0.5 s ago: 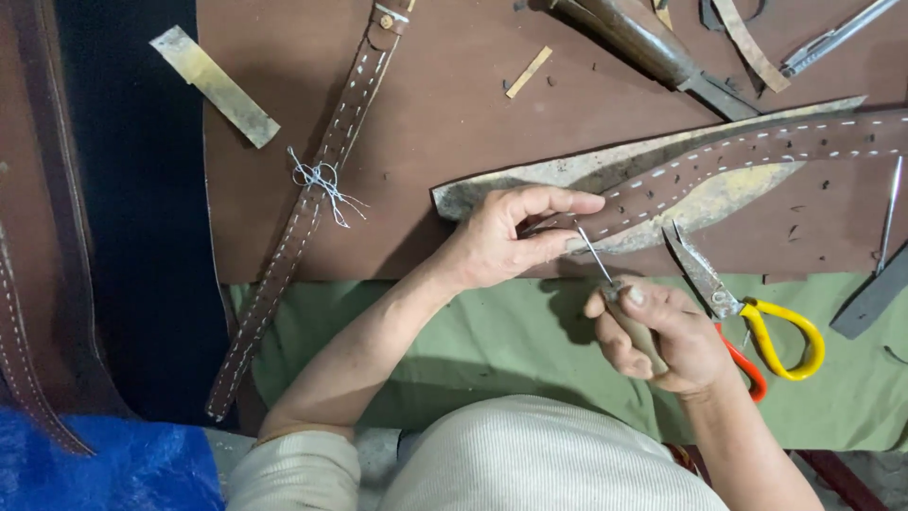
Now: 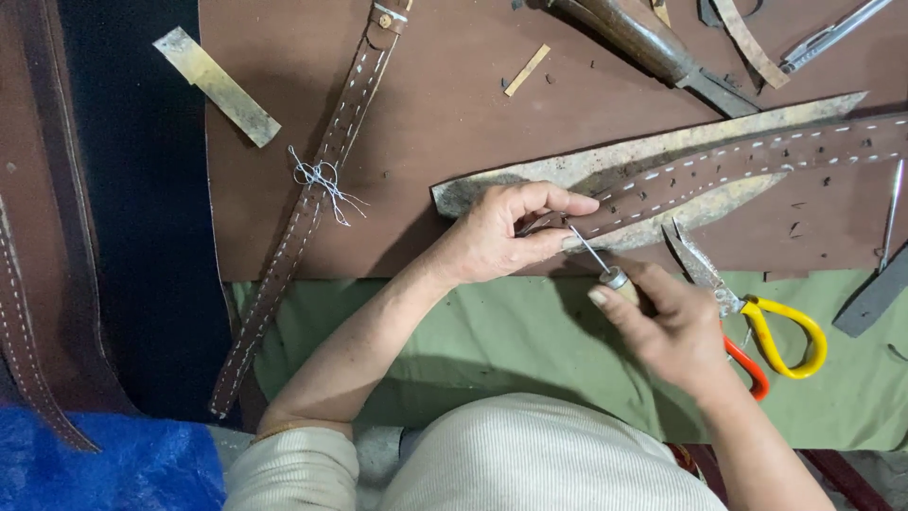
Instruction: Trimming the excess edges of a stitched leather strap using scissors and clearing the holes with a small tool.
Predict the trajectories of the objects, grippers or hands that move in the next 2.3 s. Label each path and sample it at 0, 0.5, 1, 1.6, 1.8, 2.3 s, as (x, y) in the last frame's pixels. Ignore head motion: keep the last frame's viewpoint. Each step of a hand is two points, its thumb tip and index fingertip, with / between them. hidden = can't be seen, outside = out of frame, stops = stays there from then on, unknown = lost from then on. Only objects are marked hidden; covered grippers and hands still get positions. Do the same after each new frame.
wooden-handled awl: (621, 285) (611, 286) (611, 301) (613, 313) (626, 297) (610, 297)
brown leather strap with white stitching: (717, 163) (716, 169) (715, 167) (719, 158) (721, 150) (715, 136)
right hand: (598, 296)/(605, 270) (583, 293)/(597, 271) (619, 286)/(579, 294) (625, 308)/(586, 318) (604, 304)/(617, 279) (605, 296)/(597, 285)

